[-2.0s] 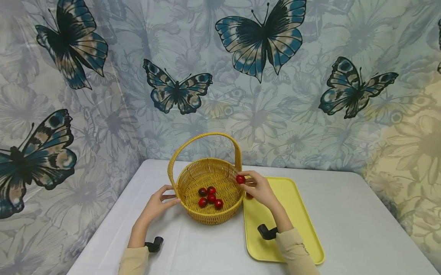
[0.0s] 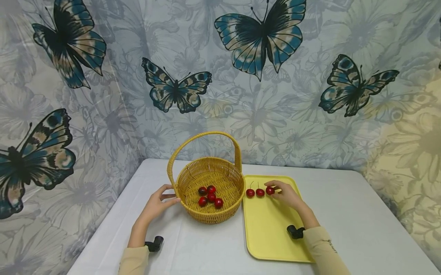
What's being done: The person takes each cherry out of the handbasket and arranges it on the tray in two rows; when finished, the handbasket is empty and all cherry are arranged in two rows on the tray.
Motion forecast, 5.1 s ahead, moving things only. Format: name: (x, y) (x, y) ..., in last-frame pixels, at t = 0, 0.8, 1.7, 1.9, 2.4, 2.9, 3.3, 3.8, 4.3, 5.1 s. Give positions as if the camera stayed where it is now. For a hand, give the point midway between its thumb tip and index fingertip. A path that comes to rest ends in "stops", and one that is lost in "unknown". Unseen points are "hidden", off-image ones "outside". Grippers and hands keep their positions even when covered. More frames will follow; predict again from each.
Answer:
right hand: (275, 190) (273, 190) (273, 186) (270, 183) (253, 183) (233, 191) (224, 198) (221, 202) stops

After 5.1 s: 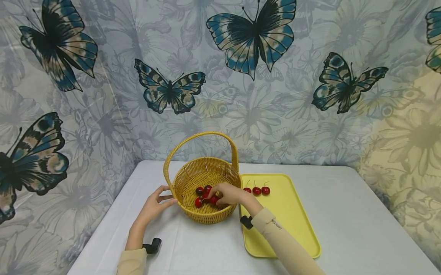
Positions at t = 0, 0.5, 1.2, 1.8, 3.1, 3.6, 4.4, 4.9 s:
red cherry: (214, 200) (213, 197) (217, 189) (235, 183) (270, 184) (275, 187) stops
right hand: (218, 202) (216, 199) (221, 191) (240, 184) (275, 185) (281, 187) stops

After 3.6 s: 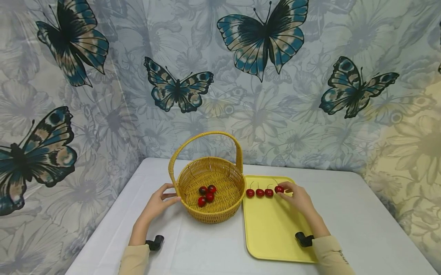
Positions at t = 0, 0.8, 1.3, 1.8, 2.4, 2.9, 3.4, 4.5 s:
right hand: (285, 190) (285, 192) (284, 194) (284, 193) (285, 193) (286, 192) (282, 185) (239, 193)

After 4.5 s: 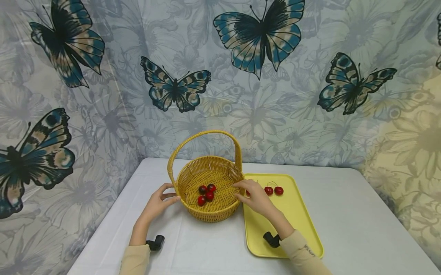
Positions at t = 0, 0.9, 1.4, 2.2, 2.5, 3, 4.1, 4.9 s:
red cherry: (201, 201) (201, 201) (201, 201) (201, 201) (201, 201) (201, 200) (208, 191) (221, 190)
right hand: (238, 192) (220, 197) (211, 200) (207, 200) (205, 200) (206, 201) (212, 193) (226, 191)

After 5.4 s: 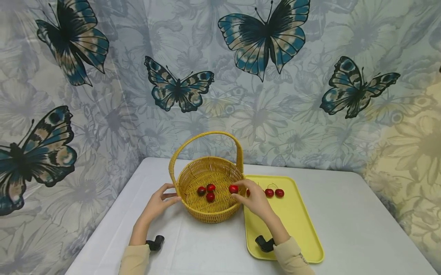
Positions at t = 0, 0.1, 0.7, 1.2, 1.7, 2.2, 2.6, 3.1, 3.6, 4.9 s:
red cherry: (234, 189) (236, 189) (249, 191) (254, 197) (254, 204) (253, 208) (253, 208) (252, 209) (253, 209) hidden
right hand: (238, 191) (241, 191) (253, 192) (259, 199) (259, 207) (258, 211) (258, 211) (258, 211) (259, 211) (245, 201)

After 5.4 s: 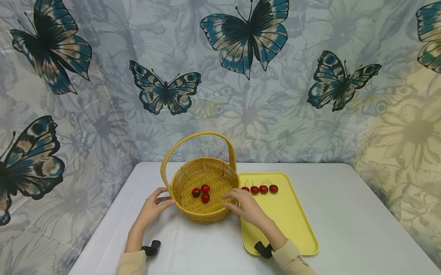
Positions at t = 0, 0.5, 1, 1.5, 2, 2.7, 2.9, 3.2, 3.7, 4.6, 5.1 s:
red cherry: (205, 198) (205, 198) (205, 198) (205, 198) (205, 197) (205, 197) (204, 197) (203, 197) (204, 194) (212, 191) (224, 192)
right hand: (228, 202) (219, 200) (214, 199) (212, 197) (210, 197) (208, 198) (206, 199) (206, 197) (206, 195) (216, 191) (228, 193)

